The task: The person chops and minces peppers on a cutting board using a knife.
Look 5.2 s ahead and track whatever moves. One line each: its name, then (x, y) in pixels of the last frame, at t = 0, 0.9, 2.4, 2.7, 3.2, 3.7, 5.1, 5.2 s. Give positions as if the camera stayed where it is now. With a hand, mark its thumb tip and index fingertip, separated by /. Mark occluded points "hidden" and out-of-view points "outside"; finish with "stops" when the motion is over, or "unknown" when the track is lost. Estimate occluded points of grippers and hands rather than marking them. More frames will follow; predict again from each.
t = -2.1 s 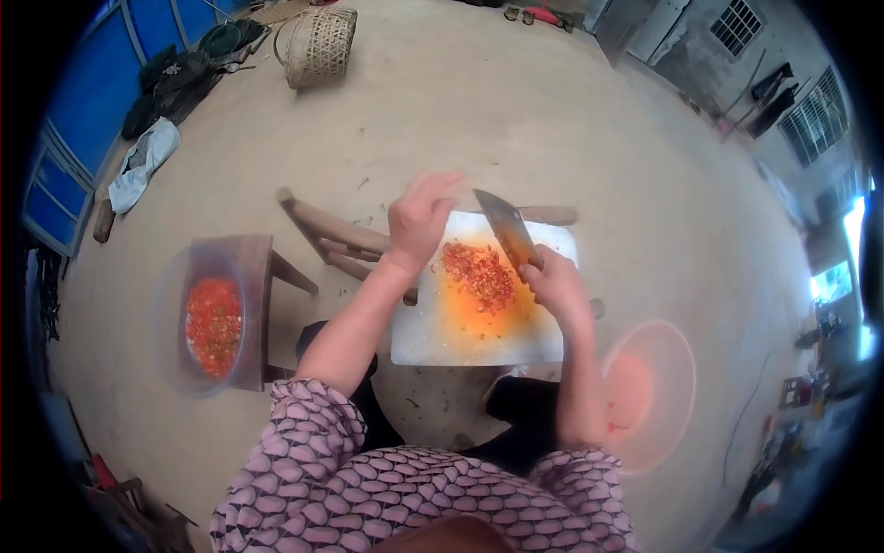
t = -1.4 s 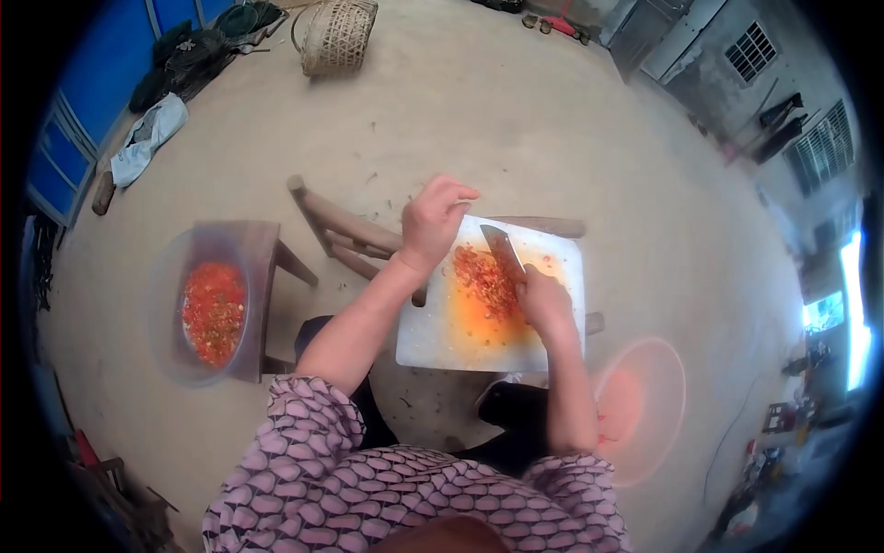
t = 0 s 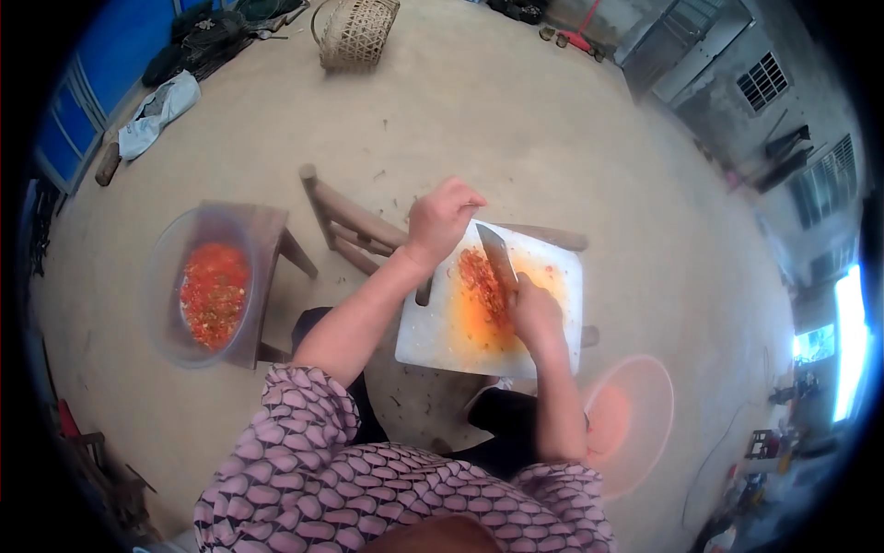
kitchen cleaver: (500, 263) (497, 249) (498, 249) (476, 231) (549, 288) (524, 244) (572, 292) (565, 296)
left hand: (473, 206)/(478, 205) (457, 196)/(462, 193) (455, 199)/(461, 196) (440, 183)/(443, 177) (453, 188)/(460, 187) (445, 185)/(449, 182) (462, 189)/(466, 188) (464, 191)/(468, 189)
right hand: (516, 293)/(517, 288) (526, 271)/(527, 262) (519, 272)/(522, 268) (503, 242)/(502, 237) (553, 317)/(557, 317) (539, 268)/(545, 264) (576, 317)/(578, 320) (568, 321)/(570, 323)

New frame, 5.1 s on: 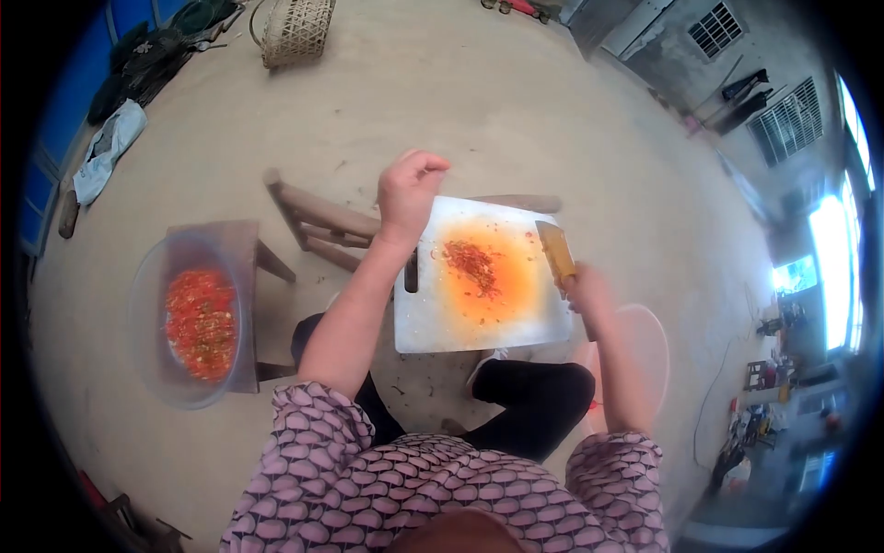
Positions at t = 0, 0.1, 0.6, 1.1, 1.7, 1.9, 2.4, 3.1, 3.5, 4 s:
kitchen cleaver: (557, 254) (549, 259) (478, 295) (502, 243) (486, 260) (493, 261) (488, 257) (492, 256) (483, 253) (481, 252)
left hand: (438, 170)/(442, 169) (440, 172)/(445, 169) (425, 170)/(429, 166) (434, 172)/(438, 168) (469, 236)/(466, 231) (474, 234)/(471, 229) (474, 238)/(473, 233) (472, 232)/(471, 227) (468, 235)/(466, 229) (466, 238)/(464, 233)
right hand: (564, 279)/(567, 281) (556, 283)/(558, 285) (516, 309)/(516, 302) (522, 274)/(529, 268) (503, 275)/(502, 267) (510, 276)/(508, 269) (505, 276)/(503, 271) (512, 273)/(509, 269) (500, 276)/(500, 275) (501, 275)/(498, 276)

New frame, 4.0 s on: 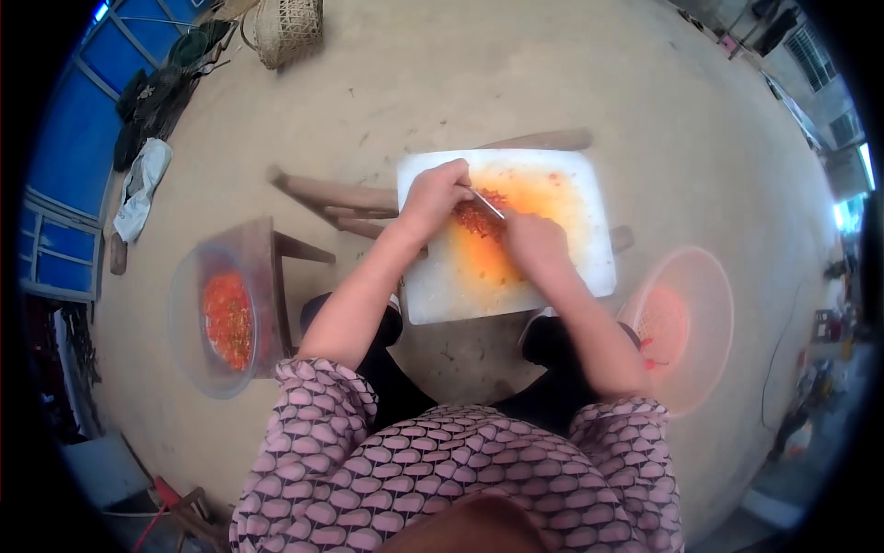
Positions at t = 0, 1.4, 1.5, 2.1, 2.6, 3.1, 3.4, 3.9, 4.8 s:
kitchen cleaver: (486, 206) (489, 208) (485, 207) (498, 206) (479, 199) (499, 185) (456, 170) (503, 202) (513, 205)
left hand: (467, 193)/(462, 187) (461, 194)/(457, 184) (463, 195)/(457, 187) (476, 195)/(471, 186) (450, 176)/(454, 169) (461, 166)/(472, 149) (419, 175)/(417, 169) (471, 191)/(468, 183) (486, 186)/(485, 178)
right hand: (513, 228)/(513, 229) (516, 229)/(516, 223) (510, 231)/(510, 231) (523, 230)/(524, 230) (500, 227)/(504, 218) (526, 208)/(526, 200) (488, 164)/(480, 163) (536, 213)/(533, 209) (531, 220)/(535, 214)

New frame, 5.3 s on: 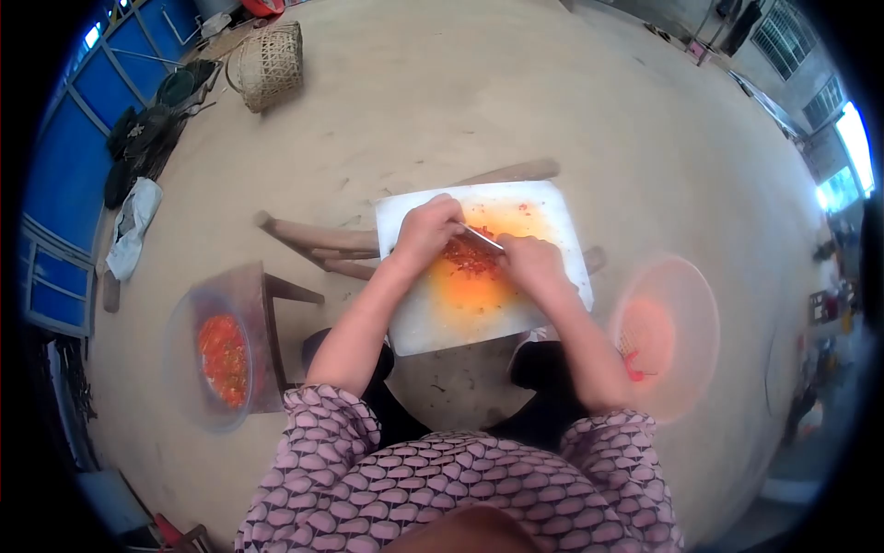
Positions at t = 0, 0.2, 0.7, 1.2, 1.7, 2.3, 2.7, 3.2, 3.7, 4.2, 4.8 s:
kitchen cleaver: (481, 241) (477, 250) (481, 240) (471, 261) (475, 242) (474, 244) (470, 250) (467, 254) (477, 235) (472, 242) (483, 220)
left hand: (453, 228)/(452, 220) (452, 237)/(450, 230) (457, 228)/(452, 221) (444, 246)/(443, 241) (448, 226)/(445, 221) (449, 230)/(445, 225) (450, 234)/(446, 229) (446, 239)/(444, 234) (456, 218)/(452, 211) (454, 229)/(452, 222) (456, 206)/(456, 201)
right hand: (504, 256)/(506, 253) (504, 268)/(506, 265) (505, 255)/(507, 253) (497, 278)/(499, 272) (498, 256)/(500, 252) (497, 259)/(496, 252) (492, 264)/(493, 259) (491, 270)/(493, 264) (498, 249)/(497, 239) (496, 260)/(496, 255) (504, 232)/(504, 226)

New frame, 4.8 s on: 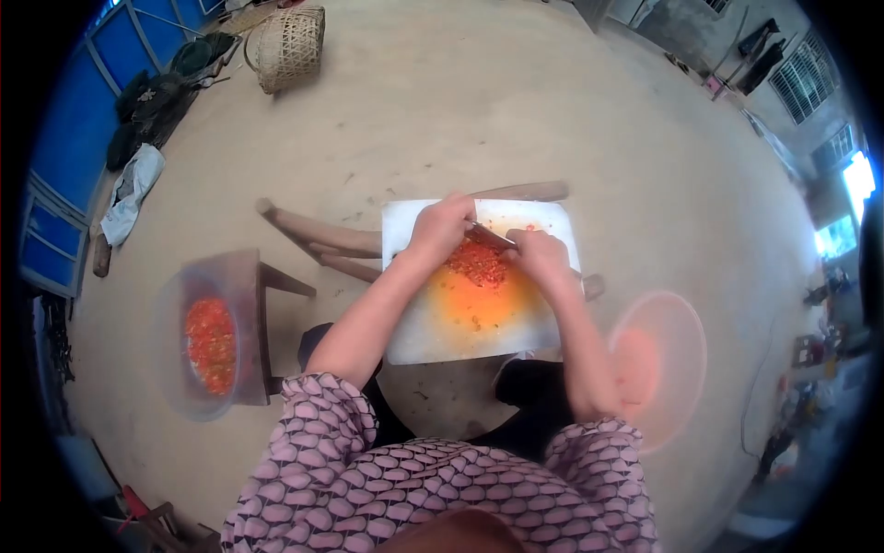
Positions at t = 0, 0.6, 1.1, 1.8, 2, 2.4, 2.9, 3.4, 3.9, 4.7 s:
kitchen cleaver: (492, 238) (496, 245) (481, 257) (497, 253) (492, 250) (496, 263) (474, 234) (483, 253) (471, 224) (437, 266)
left hand: (466, 220)/(467, 215) (467, 223)/(469, 222) (456, 239)/(456, 234) (472, 234)/(473, 229) (472, 233)/(472, 227) (472, 246)/(471, 240) (449, 218)/(449, 212) (462, 233)/(462, 227) (439, 210)/(439, 204) (424, 231)/(429, 223)
right hand: (511, 252)/(511, 245) (515, 261)/(516, 255) (503, 273)/(504, 266) (513, 266)/(517, 262) (509, 268)/(513, 264) (512, 276)/(516, 273) (496, 250)/(501, 245) (505, 272)/(509, 265) (496, 235)/(499, 233) (449, 295)/(450, 291)

